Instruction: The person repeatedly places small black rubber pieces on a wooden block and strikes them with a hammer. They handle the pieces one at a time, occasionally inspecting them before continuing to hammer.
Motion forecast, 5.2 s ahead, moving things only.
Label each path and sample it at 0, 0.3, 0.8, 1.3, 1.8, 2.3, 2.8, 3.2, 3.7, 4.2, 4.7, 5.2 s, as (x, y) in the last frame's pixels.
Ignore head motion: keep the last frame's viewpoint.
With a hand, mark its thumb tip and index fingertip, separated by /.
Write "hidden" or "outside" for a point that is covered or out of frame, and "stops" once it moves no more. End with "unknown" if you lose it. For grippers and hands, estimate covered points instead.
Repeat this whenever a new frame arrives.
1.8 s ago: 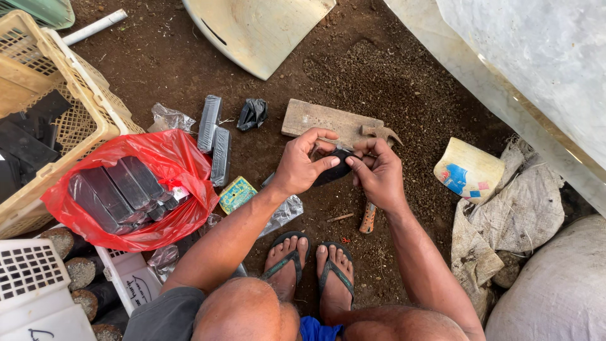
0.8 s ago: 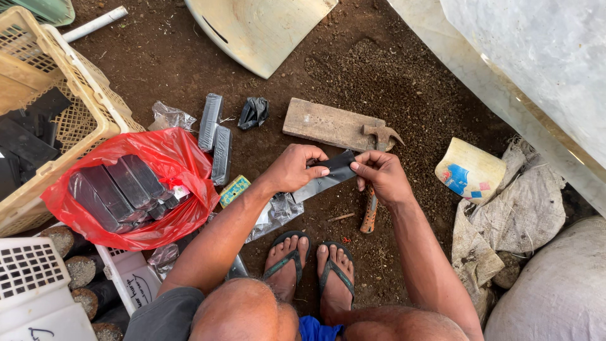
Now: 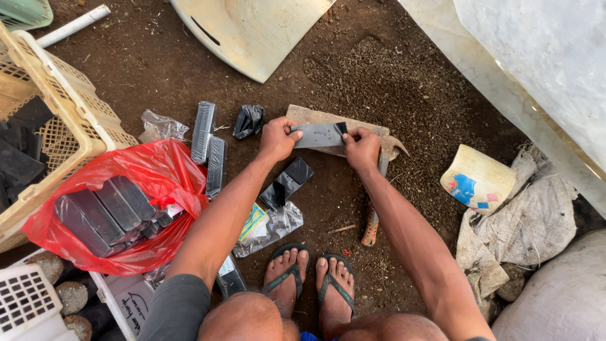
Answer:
claw hammer with orange handle: (380, 182) (380, 182) (380, 182) (380, 182) (380, 182) (380, 182) (380, 182) (382, 184) (398, 148) (383, 159) (380, 184) (379, 183)
flat black plastic piece: (319, 135) (320, 123) (319, 130) (320, 127) (320, 126) (320, 127) (320, 127) (318, 126) (315, 128) (315, 132) (320, 135) (304, 126)
metal nail: hidden hidden hidden (328, 107) (334, 110) (334, 112) (339, 117) (341, 117) (340, 121) (329, 116) hidden hidden
left hand: (302, 134)/(295, 128) (301, 125)/(292, 115) (295, 114)/(293, 97) (335, 108)/(335, 104) (340, 114)/(340, 107) (339, 115)/(338, 109) (340, 120)/(341, 115) (342, 121)/(342, 116) (340, 125)/(341, 118) (331, 119)/(334, 116) (309, 133)/(300, 118) (295, 138)/(285, 125)
right hand: (346, 137)/(347, 138) (344, 126)/(347, 128) (344, 133)/(342, 123) (340, 132)/(343, 117) (341, 132)/(344, 117) (341, 133)/(344, 118) (346, 136)/(349, 116) (370, 184)/(379, 190) (388, 154)/(394, 147) (378, 167)/(382, 176) (374, 184)/(374, 194) (370, 194)/(372, 201)

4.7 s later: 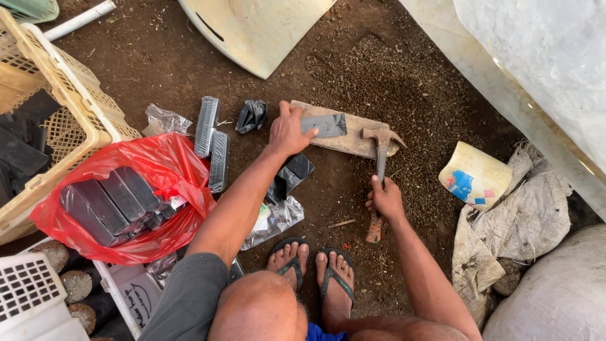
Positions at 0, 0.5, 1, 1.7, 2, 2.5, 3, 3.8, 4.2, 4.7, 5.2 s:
flat black plastic piece: (322, 126) (309, 109) (25, 96) (51, 110) stops
crumpled black plastic piece: (251, 116) (251, 116) (251, 116) (267, 107) (313, 132) (337, 135) (343, 134) (349, 139) (331, 150) (324, 167) (318, 117)
left hand: (310, 125)/(301, 110) (297, 129)/(287, 116) (16, 121)/outside (266, 114)/(259, 117) (299, 135)/(301, 139) (307, 139)/(308, 132) (330, 152)/(316, 132) (313, 158)/(315, 147) (295, 148)/(293, 157) (298, 150)/(304, 148) (298, 138)/(293, 120)
right hand: (374, 176)/(374, 186) (371, 186)/(372, 194) (377, 189)/(378, 196) (392, 191)/(400, 188) (351, 163)/(352, 154) (368, 143)/(367, 149) (374, 149)/(376, 156) (379, 149)/(380, 155) (361, 161)/(365, 165) (353, 163)/(357, 166) (344, 116)/(346, 119)

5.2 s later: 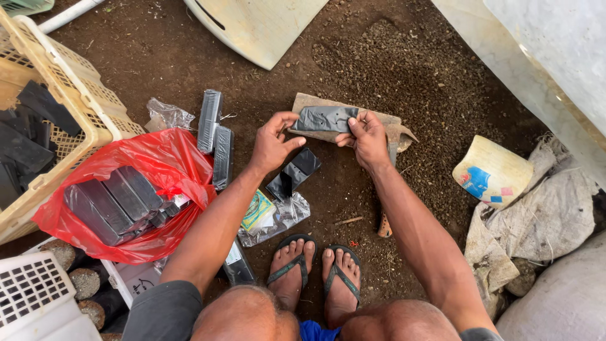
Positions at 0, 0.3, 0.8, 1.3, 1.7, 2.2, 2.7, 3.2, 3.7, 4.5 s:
claw hammer with orange handle: (390, 174) (390, 174) (390, 174) (390, 174) (390, 174) (390, 174) (388, 177) (383, 134) (383, 140) (379, 178)
crumpled black plastic piece: (324, 118) (319, 115) (318, 115) (317, 115) (318, 117) (313, 116) (315, 117) (311, 118) (310, 118) (312, 144)
metal nail: hidden hidden hidden hidden (328, 104) (331, 108) (329, 107) (332, 111) (325, 106) (286, 109)
left hand: (303, 141)/(298, 123) (292, 114)/(288, 105) (336, 105)/(336, 101) (331, 104)/(332, 98) (331, 106)/(331, 100) (332, 110)/(333, 105) (332, 110)/(331, 107) (326, 118)/(333, 108) (322, 113)/(326, 110) (294, 114)/(302, 114)
right hand: (351, 119)/(353, 122) (343, 118)/(346, 119) (340, 123)/(344, 106) (337, 127)/(343, 103) (336, 128)/(343, 105) (356, 144)/(367, 129) (378, 177)/(382, 180) (377, 145)/(384, 143) (373, 150)/(375, 158) (374, 153)/(386, 158)

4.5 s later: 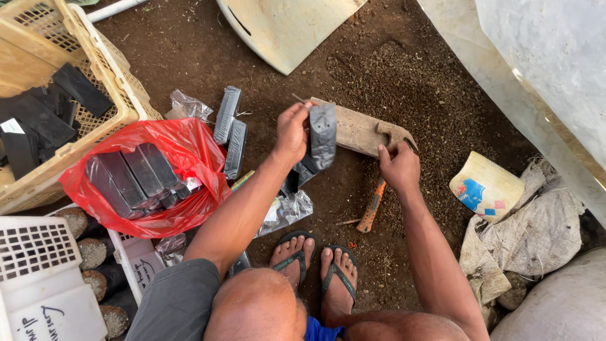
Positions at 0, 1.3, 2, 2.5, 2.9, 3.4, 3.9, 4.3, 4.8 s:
claw hammer with orange handle: (383, 178) (373, 145) (389, 173) (395, 176) stops
crumpled black plastic piece: (322, 136) (320, 121) (338, 159) (312, 187) (307, 164) (45, 113) (48, 134) stops
folded stack of black plastic pieces: (299, 175) (299, 175) (299, 175) (299, 175) (299, 175) (299, 175) (299, 175) (313, 166) (336, 167)
metal nail: (300, 99) (342, 112) (320, 118) (286, 152) (272, 140) (266, 158) (262, 172) hidden hidden
left hand: (308, 105)/(315, 106) (340, 116)/(341, 112) (330, 128)/(335, 130) (294, 158)/(297, 161) (304, 163)/(284, 153) (14, 107)/(0, 128) (268, 174)/(269, 168) (300, 198)/(279, 155) (310, 157)/(317, 154)
right hand: (380, 148)/(390, 154) (368, 146)/(375, 152) (377, 159)/(394, 152) (327, 169)/(325, 168) (325, 155)/(324, 145) (337, 168)/(339, 165) (315, 172)/(301, 146) (323, 177)/(329, 166) (348, 174)/(350, 162)

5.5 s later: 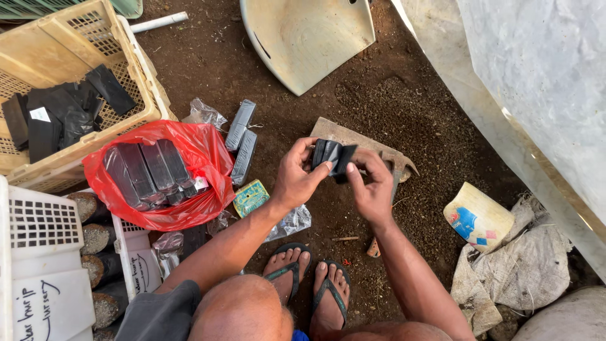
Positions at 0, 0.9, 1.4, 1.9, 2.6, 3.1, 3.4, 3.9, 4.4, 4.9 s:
folded stack of black plastic pieces: (331, 158) (290, 139) (267, 129) (310, 144) (317, 152) stops
perforated black plastic piece: hidden (385, 141) (315, 192) stops
left hand: (329, 162)/(323, 141) (279, 138)/(273, 124) (273, 136)/(262, 119) (305, 141)/(307, 131) (322, 153)/(317, 131) (318, 138)/(315, 134) (315, 141)/(315, 136) (317, 142)/(315, 137) (315, 148)/(315, 138) (314, 150)/(316, 137)
right hand: (349, 165)/(350, 157) (414, 129)/(404, 122) (349, 154)/(360, 138) (324, 161)/(324, 143) (332, 155)/(331, 157) (329, 158)/(329, 157) (327, 161)/(328, 158) (328, 161)/(328, 157) (327, 162)/(328, 158) (330, 159)/(330, 160)

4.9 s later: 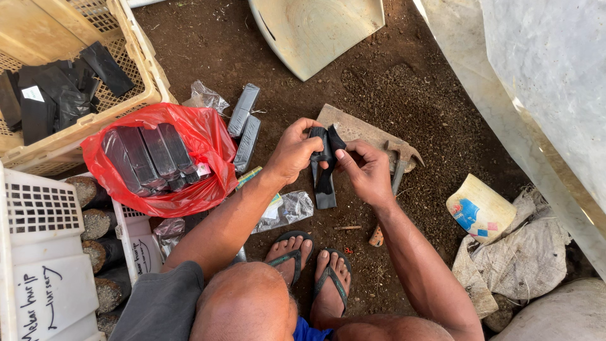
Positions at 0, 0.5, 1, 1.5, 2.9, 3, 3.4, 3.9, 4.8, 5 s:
folded stack of black plastic pieces: (325, 147) (322, 145) (326, 146) (312, 137) (338, 146) (339, 148) (338, 145) (339, 146) (343, 148) (351, 144)
perforated black plastic piece: hidden hidden hidden (398, 141) (354, 208) stops
left hand: (321, 144)/(323, 131) (321, 143)/(324, 127) (327, 142)/(329, 128) (310, 135)/(306, 114) (338, 144)/(338, 133) (338, 145)/(339, 134) (341, 145)/(341, 133) (342, 146)/(343, 132) (346, 156)/(349, 134) (353, 171)/(348, 126)
right hand: (338, 153)/(337, 154) (342, 153)/(339, 151) (345, 151)/(343, 155) (424, 139)/(419, 141) (356, 157)/(354, 155) (357, 157)/(354, 154) (350, 161)/(352, 153) (352, 163)/(354, 154) (348, 169)/(353, 152) (355, 163)/(358, 154)

